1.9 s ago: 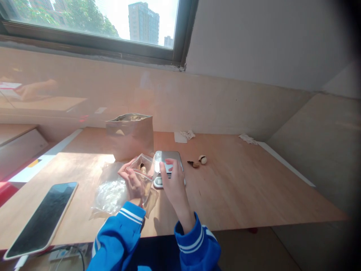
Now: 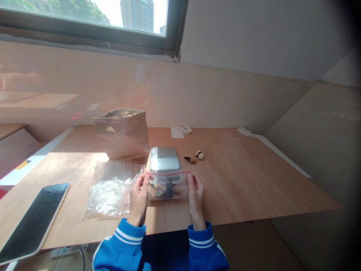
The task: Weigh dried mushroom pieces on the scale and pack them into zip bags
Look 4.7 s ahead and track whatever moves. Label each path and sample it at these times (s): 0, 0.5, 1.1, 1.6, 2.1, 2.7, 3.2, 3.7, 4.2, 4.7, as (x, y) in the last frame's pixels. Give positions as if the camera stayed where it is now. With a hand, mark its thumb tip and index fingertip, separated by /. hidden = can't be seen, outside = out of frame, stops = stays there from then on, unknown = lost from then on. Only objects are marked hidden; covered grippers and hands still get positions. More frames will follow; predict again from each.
left hand: (149, 177)/(152, 177) (148, 177)/(151, 176) (148, 177)/(151, 177) (152, 179)/(150, 178) (152, 179)/(150, 180) (154, 180)/(155, 176) (153, 180)/(153, 179) (155, 181)/(157, 179) stops
right hand: (191, 176)/(187, 176) (191, 176)/(189, 176) (192, 176)/(188, 177) (187, 177)/(186, 176) (187, 178)/(186, 177) (183, 178)/(181, 178) (183, 179)/(182, 178) (184, 178)/(183, 178) (180, 181)/(178, 177) (179, 179)/(177, 178)

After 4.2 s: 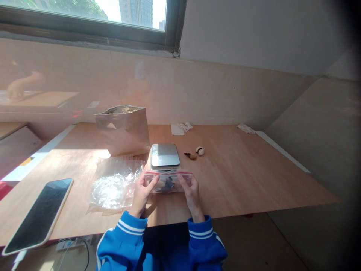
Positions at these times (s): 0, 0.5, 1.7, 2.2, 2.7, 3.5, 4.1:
left hand: (159, 177)/(157, 172) (157, 177)/(155, 177) (160, 179)/(160, 176) (162, 180)/(162, 182) (162, 179)/(160, 177) (165, 181)/(164, 180) (163, 180)/(162, 179)
right hand: (180, 175)/(178, 173) (179, 174)/(177, 173) (175, 179)/(174, 180) (172, 182)/(170, 181) (172, 180)/(171, 181) (168, 180)/(167, 180) (167, 178)/(167, 182)

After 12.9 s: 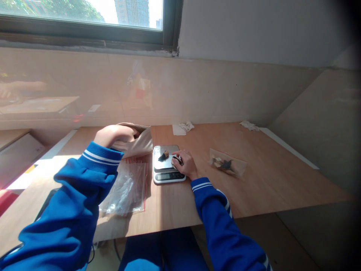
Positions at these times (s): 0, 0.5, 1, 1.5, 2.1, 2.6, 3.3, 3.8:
oval brown mushroom piece: hidden hidden hidden (165, 138) (172, 155) (165, 161) (166, 157) (166, 157)
jagged dark mushroom piece: hidden hidden hidden (171, 126) (173, 147) (187, 147) (188, 146) (181, 149)
right hand: (173, 159)/(172, 156) (183, 149)/(178, 147) (184, 149)/(179, 149) (179, 155)/(182, 143) (179, 155)/(178, 149) (188, 149)/(190, 142) (189, 147)/(191, 144) (182, 148)/(179, 146)

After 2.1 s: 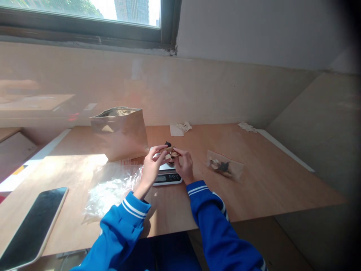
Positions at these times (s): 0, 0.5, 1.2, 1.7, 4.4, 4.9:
large brown stand-up pouch: (121, 134) (121, 134) (121, 134) (121, 134) hidden (115, 148)
stack of empty clear zip bags: (112, 192) (112, 192) (112, 192) (112, 192) hidden (114, 205)
oval brown mushroom piece: (168, 157) (161, 163) (161, 159) stops
jagged dark mushroom piece: (170, 148) (184, 148) (186, 147) (178, 151) (172, 151) (172, 151)
left hand: (167, 153)/(167, 147) (163, 165)/(162, 161) (152, 158)/(154, 155) (119, 124)/(120, 119) unknown
right hand: (176, 157)/(174, 150) (185, 150)/(188, 144) (186, 148)/(188, 146) (179, 150)/(176, 148) (186, 151)/(181, 149) (187, 151)/(182, 149)

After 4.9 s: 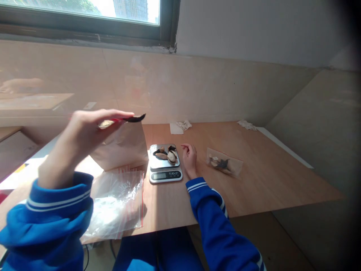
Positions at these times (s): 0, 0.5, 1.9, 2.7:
stack of empty clear zip bags: (114, 203) (114, 203) (116, 198) (118, 189)
long curved mushroom piece: (134, 119) (162, 161) stops
left hand: (129, 124)/(134, 118) (156, 166)/(163, 165) (129, 191)/(130, 185) (129, 177)/(129, 174)
right hand: (187, 149)/(182, 147) (187, 149)/(182, 147) (188, 150)/(183, 148) (180, 149)/(173, 145)

